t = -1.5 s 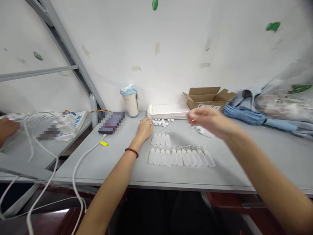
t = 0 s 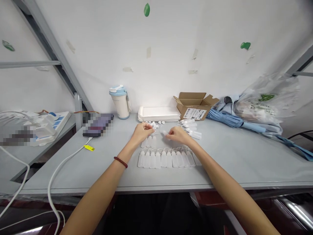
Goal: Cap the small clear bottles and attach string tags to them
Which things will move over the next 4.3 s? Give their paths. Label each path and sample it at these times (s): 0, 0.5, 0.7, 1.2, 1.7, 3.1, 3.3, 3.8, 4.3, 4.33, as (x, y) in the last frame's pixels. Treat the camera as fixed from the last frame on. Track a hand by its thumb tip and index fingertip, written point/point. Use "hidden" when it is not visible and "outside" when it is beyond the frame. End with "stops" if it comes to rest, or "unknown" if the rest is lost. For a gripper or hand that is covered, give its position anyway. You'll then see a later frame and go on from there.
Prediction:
small white bottle cap: (153, 129) (157, 128) (157, 127) (158, 128) (157, 128) (159, 128) stops
left hand: (155, 130)/(153, 129) (158, 127)/(154, 124) (157, 127)/(154, 123) (159, 128)/(156, 124) (159, 128)/(154, 123) (162, 130)/(161, 128) (162, 129)/(161, 128) (162, 129)/(161, 128) (161, 125)/(161, 131) (161, 125)/(161, 131)
right hand: (167, 136)/(172, 140) (165, 134)/(164, 137) (166, 133)/(164, 135) (167, 130)/(165, 131) (167, 131)/(165, 131) (170, 125)/(172, 132) (170, 124)/(171, 130) (169, 128)/(169, 130) (170, 129)/(168, 125) (170, 129)/(168, 125)

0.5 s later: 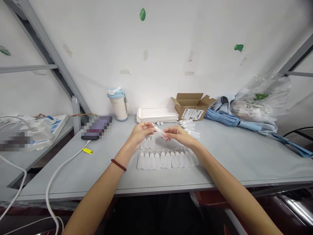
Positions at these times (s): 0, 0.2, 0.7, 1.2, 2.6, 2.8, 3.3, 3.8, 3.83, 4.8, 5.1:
left hand: (156, 128)/(152, 126) (156, 128)/(152, 124) (158, 129)/(154, 125) (157, 129)/(153, 125) (160, 131)/(159, 129) (160, 130)/(159, 129) (161, 130)/(159, 129) (159, 126)/(159, 131) (159, 126)/(159, 132) (162, 130)/(161, 130) (162, 127)/(160, 135)
right hand: (164, 135)/(163, 138) (165, 133)/(163, 136) (165, 131)/(164, 132) (165, 132)/(163, 132) (168, 125)/(170, 132) (168, 125)/(170, 131) (167, 129)/(168, 131) (168, 130)/(166, 126) (168, 130)/(166, 126) (167, 128)/(169, 130) (168, 128)/(169, 128)

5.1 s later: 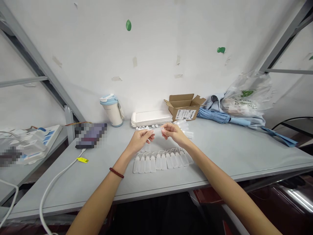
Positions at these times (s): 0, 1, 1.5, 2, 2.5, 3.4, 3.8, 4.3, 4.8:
small clear bottle: (157, 132) (159, 133) (159, 131) (157, 133) (159, 133) (181, 119) (177, 123) hidden hidden
left hand: (155, 130)/(154, 137) (156, 136)/(152, 142) (155, 130)/(156, 137) (155, 130)/(155, 139) (158, 135)/(156, 143) (138, 131)/(140, 130) (136, 132)/(139, 130) (137, 132)/(143, 131) (139, 133)/(144, 132)
right hand: (161, 130)/(162, 130) (161, 129)/(165, 135) (162, 128)/(164, 133) (160, 130)/(163, 137) (161, 129)/(167, 136) (185, 118)/(183, 115) (179, 120)/(176, 118) (151, 158)/(146, 149) (150, 155)/(149, 149)

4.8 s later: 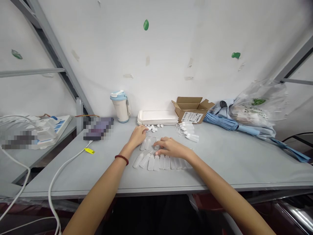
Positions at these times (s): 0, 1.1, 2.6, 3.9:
small clear bottle: (154, 144) (160, 134) (161, 137) (162, 137)
left hand: (143, 131)/(149, 130) (157, 130)/(157, 130) (161, 133)/(159, 137) (161, 133)/(158, 141)
right hand: (154, 153)/(153, 147) (164, 138)/(165, 137) stops

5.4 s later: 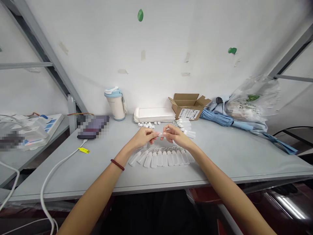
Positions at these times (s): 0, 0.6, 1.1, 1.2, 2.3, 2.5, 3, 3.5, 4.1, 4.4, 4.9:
small clear bottle: (161, 135) (161, 134) (163, 134) (162, 134) (162, 131) (162, 131) (164, 132) (178, 119) (185, 119) stops
left hand: (160, 133)/(157, 140) (160, 130)/(156, 141) (161, 132)/(158, 139) (161, 130)/(157, 139) (161, 130)/(159, 137) (161, 130)/(158, 139) (162, 135)/(159, 141) (138, 125)/(141, 124) (139, 128)/(145, 126) stops
right hand: (163, 133)/(165, 133) (163, 130)/(165, 133) (164, 129)/(166, 132) (164, 129)/(165, 131) (165, 128)/(165, 129) (165, 129)/(165, 130) (165, 128)/(170, 133) (181, 116)/(180, 117) (190, 119)/(189, 116) stops

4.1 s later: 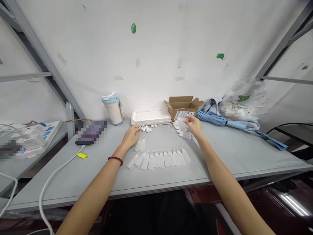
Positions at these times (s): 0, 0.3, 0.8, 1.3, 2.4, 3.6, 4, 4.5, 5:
small clear bottle: (142, 145) (142, 145) (142, 145) (142, 145) (152, 132) (155, 133) stops
left hand: (137, 131)/(142, 129) (138, 132)/(143, 130) (138, 133)/(143, 131) (137, 132)/(141, 130) (148, 131)/(147, 131) (153, 134)/(153, 132) (153, 133)/(152, 131) (154, 131)/(152, 134) (154, 132)/(153, 131)
right hand: (185, 121)/(184, 118) (184, 121)/(184, 119) (183, 120)/(183, 117) (178, 120)/(177, 120) (156, 136)/(155, 136) (156, 130)/(159, 129) (155, 130)/(159, 128) (154, 130)/(156, 130) (155, 128)/(156, 130)

